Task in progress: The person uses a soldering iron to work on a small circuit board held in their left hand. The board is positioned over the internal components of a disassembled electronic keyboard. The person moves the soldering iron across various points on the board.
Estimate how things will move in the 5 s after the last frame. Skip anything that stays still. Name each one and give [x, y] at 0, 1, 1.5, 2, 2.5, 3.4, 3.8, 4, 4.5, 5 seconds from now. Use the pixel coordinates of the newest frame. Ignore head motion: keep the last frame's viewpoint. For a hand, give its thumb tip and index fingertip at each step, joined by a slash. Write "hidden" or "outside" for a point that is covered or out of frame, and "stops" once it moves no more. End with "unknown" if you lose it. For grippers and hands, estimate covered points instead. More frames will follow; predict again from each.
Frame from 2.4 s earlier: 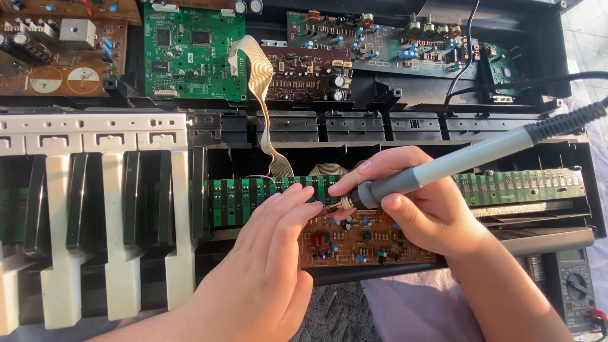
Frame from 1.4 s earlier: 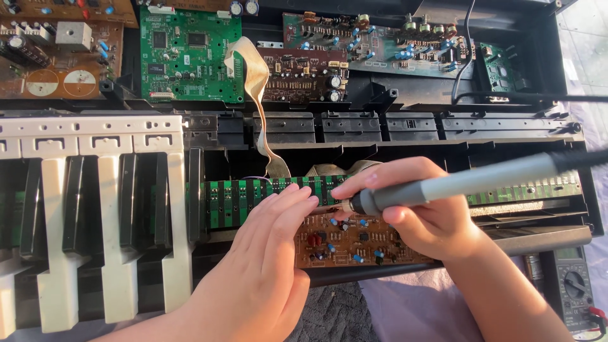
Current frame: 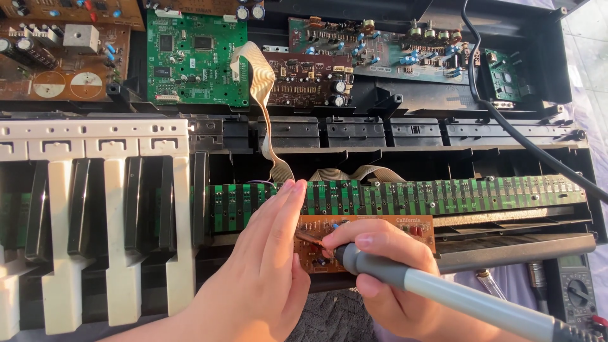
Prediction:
grey soldering iron: [432, 289] [426, 289] [422, 273] [415, 295] [425, 286] [422, 262] [424, 248] [426, 250] [414, 277] [425, 257]
left hand: [289, 261]/[300, 190] [285, 266]/[294, 183] [267, 261]/[288, 174] [267, 267]/[285, 178] [269, 266]/[289, 178] [277, 258]/[294, 179] [279, 256]/[296, 181] [280, 256]/[297, 181] [277, 257]/[297, 179] [283, 256]/[297, 180]
right hand: [366, 282]/[362, 243] [359, 280]/[354, 251] [359, 272]/[347, 242] [348, 283]/[342, 260] [363, 285]/[353, 257] [365, 269]/[353, 244] [367, 258]/[357, 236] [366, 257]/[356, 237] [353, 283]/[342, 259] [367, 263]/[353, 245]

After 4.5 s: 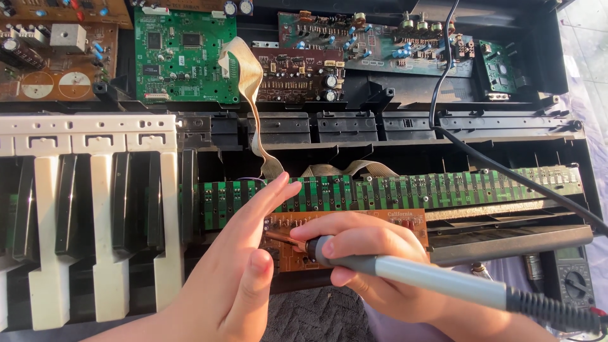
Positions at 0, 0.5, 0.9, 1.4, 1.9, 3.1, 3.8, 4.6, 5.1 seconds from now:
grey soldering iron: [403, 272] [413, 252] [413, 239] [418, 253] [424, 256] [419, 241] [455, 243] [423, 252] [414, 253]
left hand: [260, 253]/[286, 175] [267, 253]/[286, 176] [266, 255]/[287, 178] [266, 258]/[287, 182] [266, 259]/[284, 181] [275, 260]/[291, 183] [275, 258]/[289, 182] [273, 261]/[289, 181] [258, 251]/[285, 177]
right hand: [341, 279]/[331, 255] [355, 259]/[342, 240] [359, 251]/[342, 229] [359, 256]/[349, 235] [365, 260]/[355, 235] [362, 246]/[350, 223] [401, 247]/[384, 225] [365, 262]/[353, 237] [351, 263]/[338, 240]

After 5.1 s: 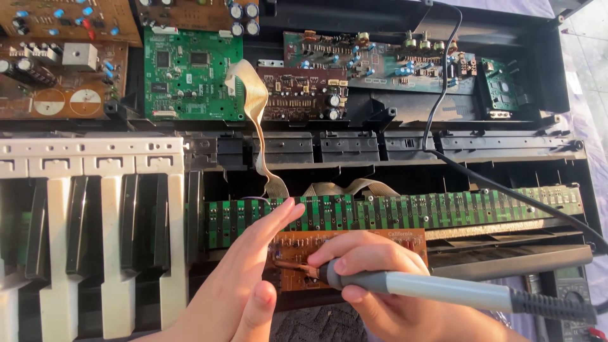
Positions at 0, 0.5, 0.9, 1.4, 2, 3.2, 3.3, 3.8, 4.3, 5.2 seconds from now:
grey soldering iron: [413, 286] [404, 278] [408, 272] [423, 267] [453, 242] [461, 273] [465, 274] [442, 290] [445, 273] [438, 308]
left hand: [264, 285]/[290, 201] [257, 271]/[288, 202] [256, 274]/[287, 202] [262, 270]/[288, 200] [268, 270]/[292, 199] [302, 290]/[309, 218] [301, 292]/[308, 217] [301, 293]/[308, 216] [303, 294]/[309, 220] [307, 286]/[323, 233]
right hand: [353, 295]/[340, 269] [345, 284]/[330, 264] [352, 278]/[333, 260] [367, 276]/[349, 254] [407, 250]/[387, 233] [418, 283]/[400, 251] [425, 287]/[404, 252] [390, 299]/[378, 262] [399, 285]/[382, 254] [395, 327]/[378, 282]

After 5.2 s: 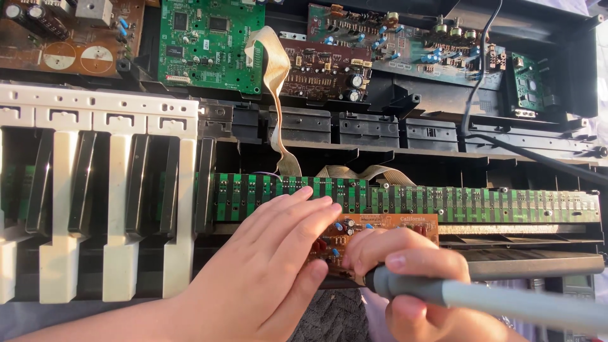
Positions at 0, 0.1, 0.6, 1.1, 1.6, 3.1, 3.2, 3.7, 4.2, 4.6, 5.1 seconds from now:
grey soldering iron: [465, 295] [460, 318] [491, 262] [499, 245] [498, 242] [499, 237] [500, 238] [500, 238] [510, 243] [484, 292] [472, 296]
left hand: [318, 265]/[338, 212] [308, 257]/[340, 219] [315, 273]/[341, 225] [312, 267]/[340, 225] [324, 271]/[340, 225] [313, 271]/[311, 269] [328, 271]/[329, 255] [322, 265]/[321, 261] [328, 264]/[325, 251] [291, 259]/[321, 239] [302, 259]/[328, 236]
right hand: [417, 311]/[399, 264] [408, 324]/[394, 281] [455, 275]/[431, 241] [463, 260]/[437, 232] [465, 257]/[439, 229] [464, 249]/[440, 226] [465, 249]/[439, 226] [466, 249]/[440, 226] [478, 256]/[451, 228] [442, 305]/[425, 263] [412, 296]/[412, 264]

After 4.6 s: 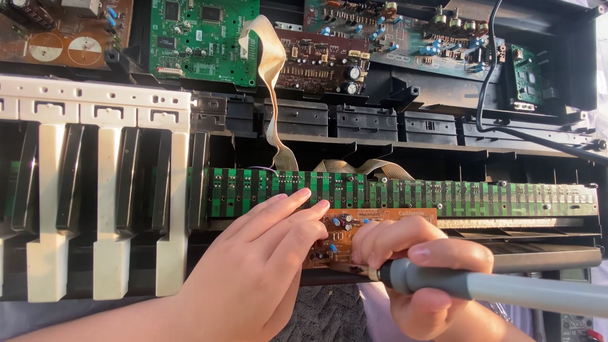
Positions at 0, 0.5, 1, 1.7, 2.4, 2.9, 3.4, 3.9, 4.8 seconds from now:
grey soldering iron: [486, 287] [473, 291] [486, 255] [483, 242] [488, 282] [493, 258] [505, 254] [516, 270] [477, 253]
right hand: [443, 301]/[425, 258] [411, 292]/[412, 259] [427, 256]/[425, 241] [430, 248]/[424, 236] [434, 283]/[429, 252] [440, 260]/[432, 239] [457, 252]/[448, 237] [479, 273]/[460, 245] [425, 261]/[405, 227]

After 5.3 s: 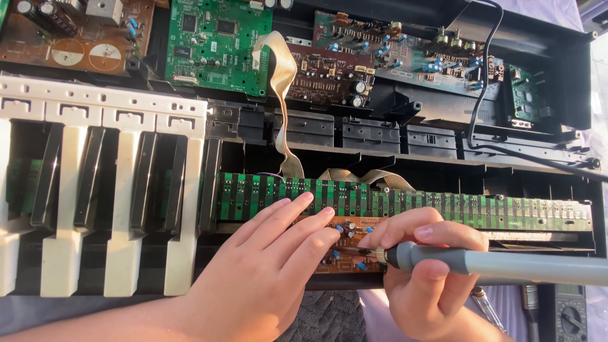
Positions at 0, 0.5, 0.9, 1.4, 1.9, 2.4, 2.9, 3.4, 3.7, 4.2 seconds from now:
grey soldering iron: [486, 264] [499, 263] [498, 268] [477, 265] [466, 260] [472, 255] [477, 255] [489, 257] [476, 258] [465, 262]
left hand: [301, 263]/[330, 236] [295, 269]/[334, 236] [300, 267]/[337, 237] [295, 265]/[335, 230] [291, 267]/[332, 232] [298, 268]/[336, 228] [298, 268]/[336, 228] [316, 256]/[335, 225] stops
right hand: [442, 269]/[427, 239] [447, 268]/[426, 233] [447, 271]/[427, 230] [421, 265]/[409, 234] [412, 258]/[398, 231] [422, 257]/[405, 225] [423, 252]/[410, 218] [441, 262]/[415, 231] [424, 262]/[404, 230] [412, 259]/[391, 227]

